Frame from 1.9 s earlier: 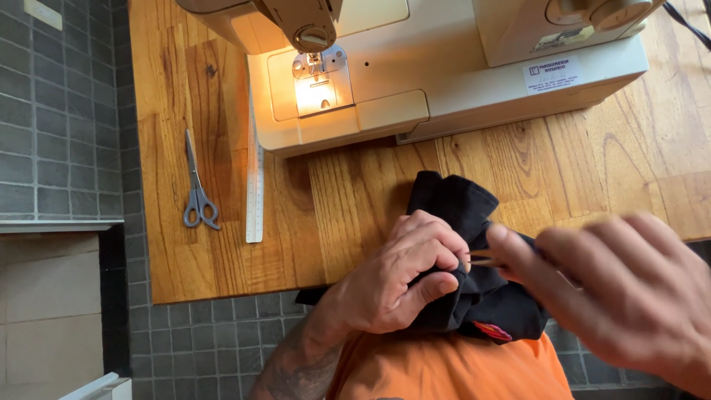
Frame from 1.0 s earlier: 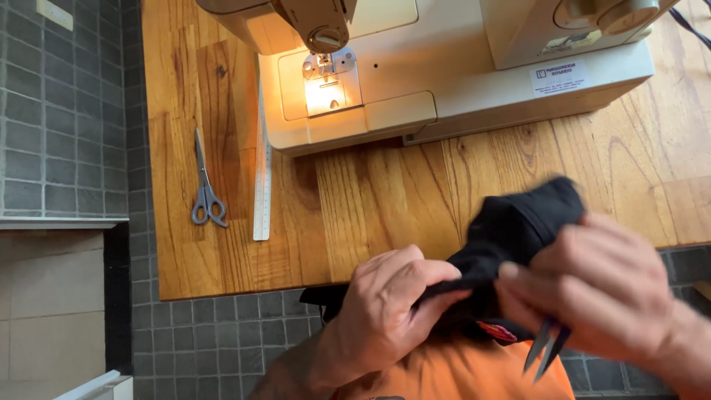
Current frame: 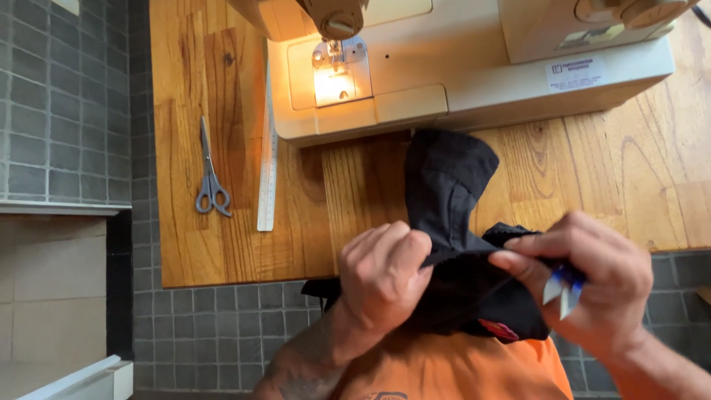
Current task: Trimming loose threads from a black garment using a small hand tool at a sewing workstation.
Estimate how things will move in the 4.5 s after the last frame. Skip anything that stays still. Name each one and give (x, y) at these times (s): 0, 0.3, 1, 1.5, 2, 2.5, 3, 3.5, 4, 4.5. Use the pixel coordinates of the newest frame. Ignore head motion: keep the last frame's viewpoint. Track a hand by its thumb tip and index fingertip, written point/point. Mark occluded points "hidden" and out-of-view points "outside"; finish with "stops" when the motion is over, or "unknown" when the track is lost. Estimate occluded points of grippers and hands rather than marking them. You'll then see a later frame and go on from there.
black garment: (467, 256) (477, 255) (487, 256) (483, 252) (483, 253) (483, 255) (487, 255) stops
blue-handled thread snips: (565, 283) (584, 235) (602, 219) (508, 303) (491, 296) (488, 296) (488, 295) (485, 288) (491, 293) (481, 290)
left hand: (415, 236)/(412, 262) (463, 260)/(455, 258) (446, 260)/(451, 259) (434, 257)/(441, 264) (440, 271)/(450, 269) (439, 270)/(448, 271) (442, 273)/(451, 274) (447, 275)/(454, 275) stops
right hand: (494, 255)/(518, 252) (509, 238)/(525, 234) (586, 224)/(541, 180) (527, 314)/(485, 304) (504, 293)/(493, 337) (498, 293)/(493, 335) (499, 293)/(497, 339) (497, 288)/(491, 329) (502, 290)/(504, 339) (493, 290)/(490, 329)

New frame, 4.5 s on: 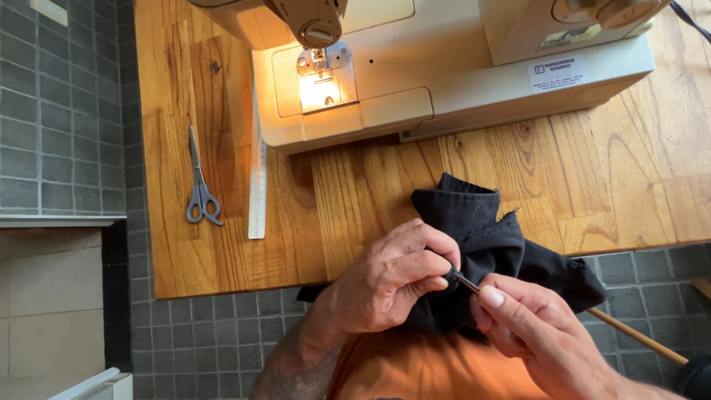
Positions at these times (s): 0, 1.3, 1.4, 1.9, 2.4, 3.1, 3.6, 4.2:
black garment: (481, 261) (475, 256) (475, 256) (474, 255) (470, 267) (472, 261) (474, 262) (470, 273)
blue-handled thread snips: (477, 291) (481, 286) (481, 286) (478, 287) (496, 275) (480, 290) (479, 287) (504, 243)
left hand: (443, 281)/(448, 278) (435, 276)/(440, 276) (434, 274)/(441, 275) (435, 274)/(444, 275) (434, 278)/(441, 278) (431, 272)/(439, 276) (438, 280)/(445, 280) (435, 282)/(434, 278)
right hand: (488, 290)/(487, 330) (476, 293)/(490, 255) (476, 293)/(490, 255) (471, 291)/(488, 255) (489, 283)/(505, 246) (477, 302)/(488, 260) (515, 297)/(490, 261) (477, 256)/(490, 248)

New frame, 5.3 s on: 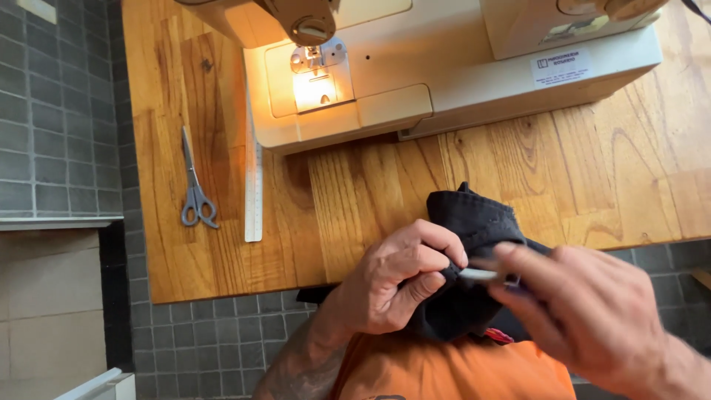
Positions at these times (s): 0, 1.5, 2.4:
blue-handled thread snips: (502, 279) (487, 293) (492, 294)
left hand: (435, 279)/(450, 276) (440, 288)/(453, 287) (446, 291)/(455, 291)
right hand: (501, 292)/(502, 252) (547, 302)/(488, 263) (548, 306)/(498, 262)

